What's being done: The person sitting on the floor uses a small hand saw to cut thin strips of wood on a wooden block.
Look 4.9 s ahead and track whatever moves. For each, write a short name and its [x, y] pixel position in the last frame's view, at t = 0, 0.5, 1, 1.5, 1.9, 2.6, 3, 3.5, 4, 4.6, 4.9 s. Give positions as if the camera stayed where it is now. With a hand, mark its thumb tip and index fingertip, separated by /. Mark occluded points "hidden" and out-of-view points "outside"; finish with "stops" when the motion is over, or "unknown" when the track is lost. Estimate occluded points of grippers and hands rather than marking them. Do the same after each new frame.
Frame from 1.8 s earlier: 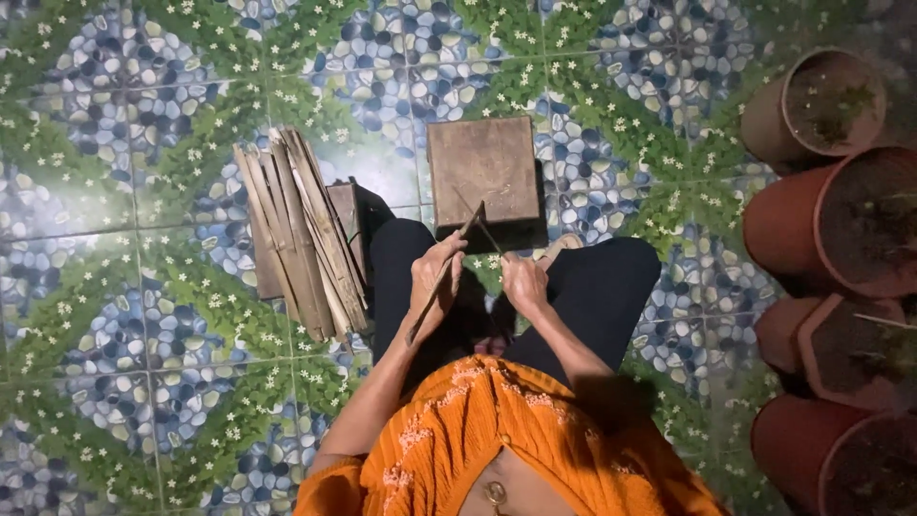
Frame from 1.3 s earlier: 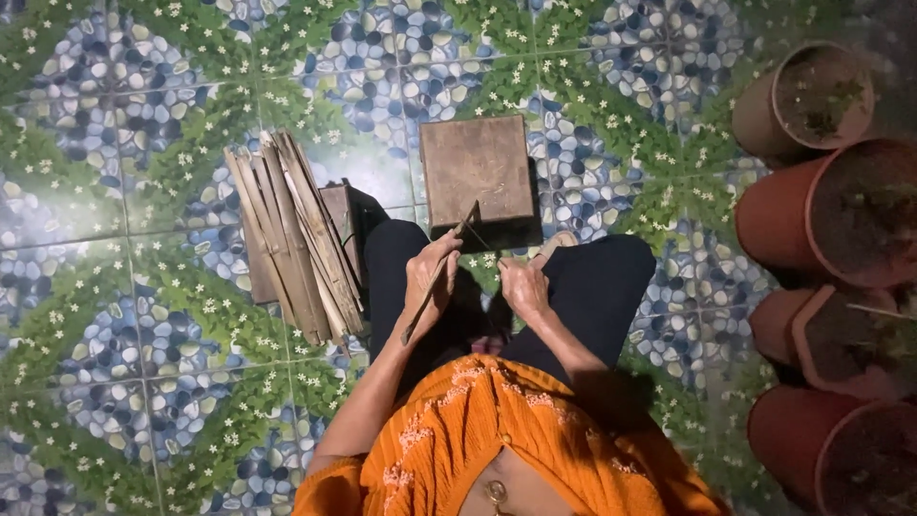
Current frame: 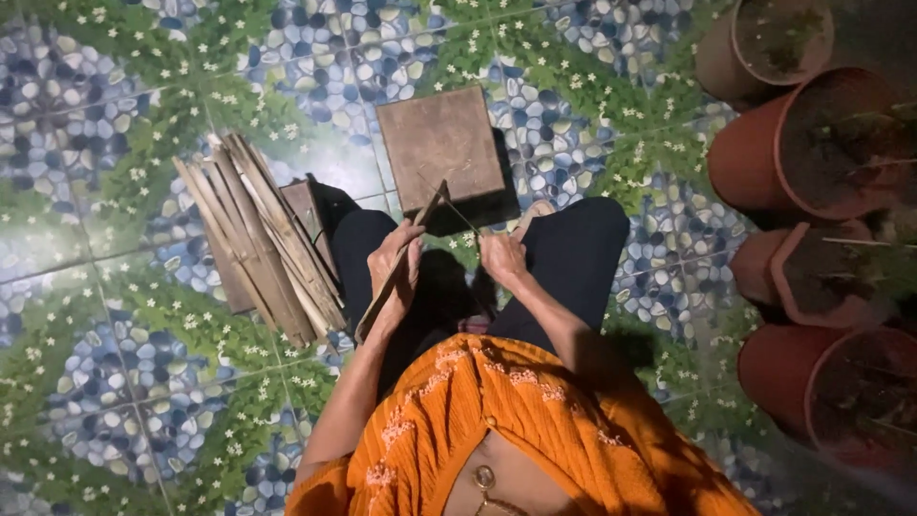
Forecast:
small dark-bladed knife: [458, 214] [434, 205] [450, 207] [427, 190] [426, 200] [458, 211] [438, 199] [450, 201] [453, 196] [437, 210] [443, 213]
right hand: [478, 239]/[480, 240] [470, 238]/[467, 236] [471, 227]/[472, 230] [463, 224]/[459, 215] [463, 230]/[460, 225] [475, 233]/[476, 236] [470, 226]/[470, 226] [475, 227]/[472, 224] [484, 229]/[485, 232] [475, 231]/[475, 233] [472, 236]/[470, 235]

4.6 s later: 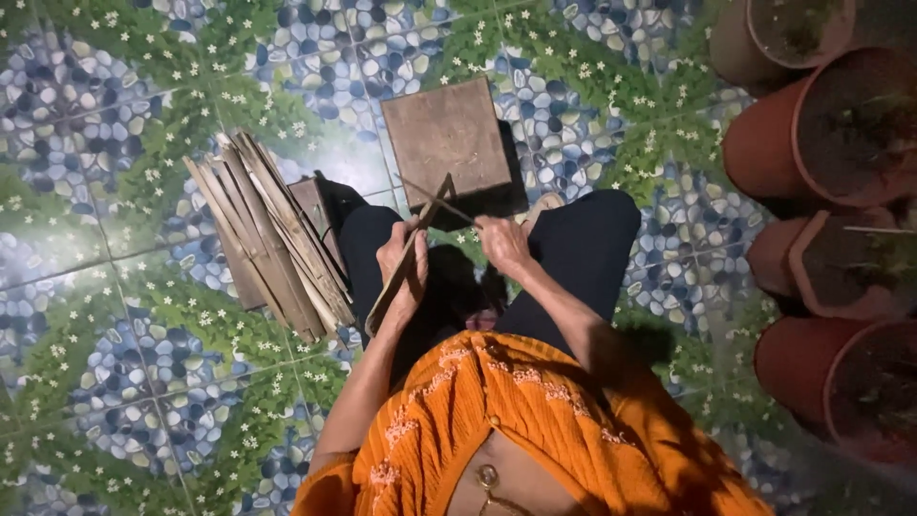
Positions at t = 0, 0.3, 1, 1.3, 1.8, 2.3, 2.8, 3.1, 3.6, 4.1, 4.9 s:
small dark-bladed knife: [443, 205] [449, 208] [439, 200] [450, 203] [453, 205] [462, 198] [467, 189] [459, 194] [464, 192] [468, 195] [434, 201]

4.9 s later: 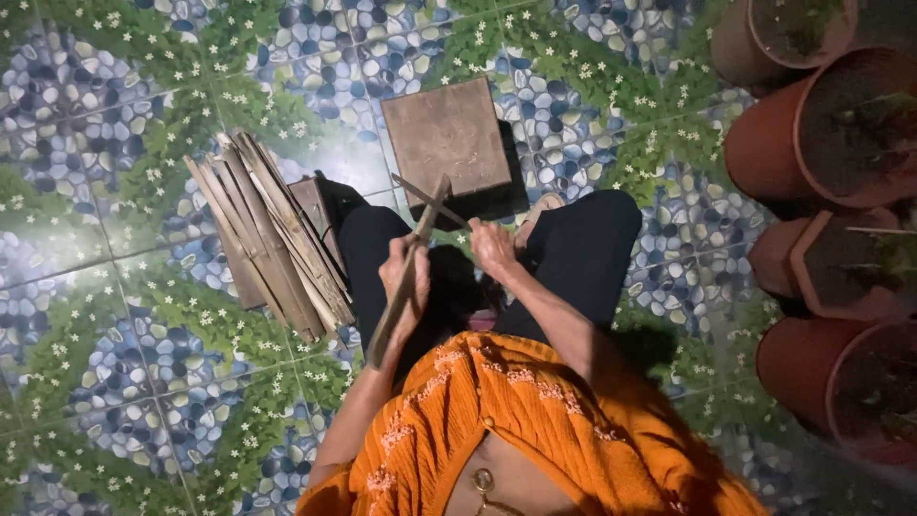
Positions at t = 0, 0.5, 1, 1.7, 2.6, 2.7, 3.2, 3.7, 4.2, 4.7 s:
small dark-bladed knife: [437, 205] [424, 214] [443, 205] [430, 215] [457, 200] [436, 208] [442, 208] [459, 201] [459, 213] [435, 227]
left hand: [421, 247]/[416, 238] [413, 240]/[410, 232] [414, 237]/[412, 231] [412, 238]/[412, 231] [412, 236]/[411, 230] [412, 234]/[411, 228] [413, 231]/[413, 229] [422, 229]/[418, 227] [418, 231]/[415, 227] [414, 234]/[410, 225]

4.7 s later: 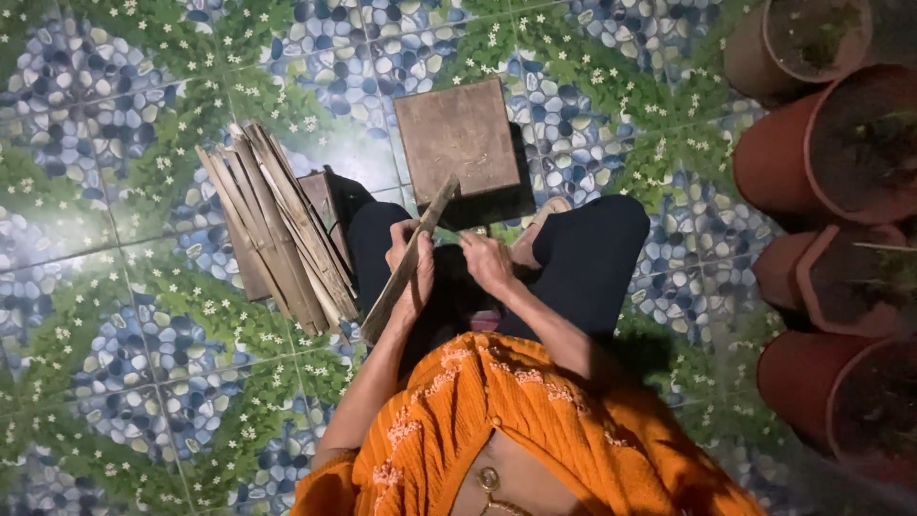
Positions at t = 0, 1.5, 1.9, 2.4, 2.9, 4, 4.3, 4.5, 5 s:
flat bamboo strip: [410, 259] [401, 259] [403, 260] [405, 264] [417, 261] [434, 271] stops
small dark-bladed knife: [441, 226] [430, 220] [440, 230] [458, 198] [445, 219] [455, 217] [432, 214] [455, 190] [457, 211]
left hand: [423, 232]/[419, 224] [414, 230]/[416, 226] [416, 231]/[415, 228] [423, 232]/[416, 227] [431, 238]/[426, 229] [450, 254]/[445, 240] stops
right hand: [465, 243]/[462, 237] [464, 246]/[461, 240] [469, 246]/[465, 238] [482, 235]/[481, 226] [478, 242]/[472, 231] [482, 235]/[477, 231] [478, 237]/[469, 227] [489, 229]/[486, 226] [484, 235]/[478, 232]

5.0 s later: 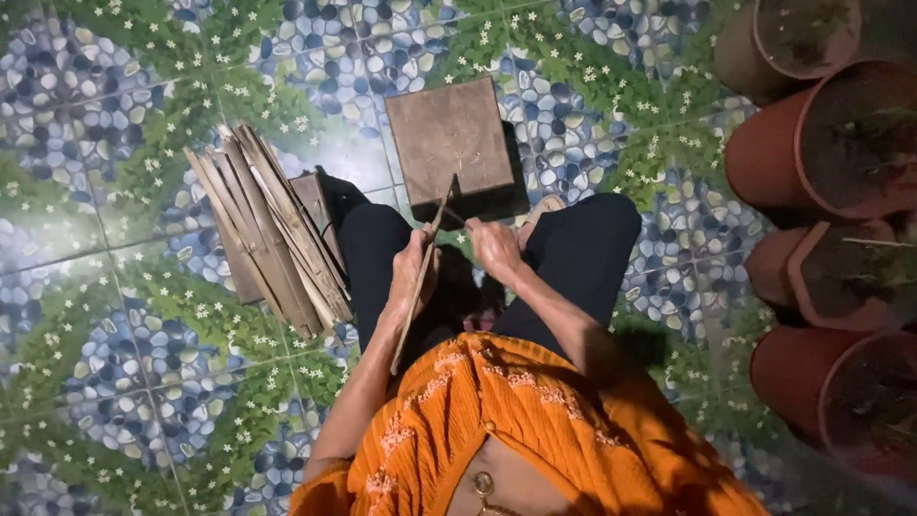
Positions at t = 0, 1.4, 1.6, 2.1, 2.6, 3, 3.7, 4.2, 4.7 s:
flat bamboo strip: [423, 274] [429, 275] [431, 275] [433, 265] [437, 268] [441, 278] [428, 275] stops
small dark-bladed knife: [450, 212] [440, 205] [429, 213] [436, 206] [432, 207] [452, 200] [446, 215] [461, 206] [461, 204]
left hand: [439, 254]/[436, 240] [443, 249]/[436, 239] [446, 247]/[439, 240] [449, 238]/[443, 237] [449, 235]/[441, 239] [447, 236]/[440, 237] [442, 248]/[437, 233] stops

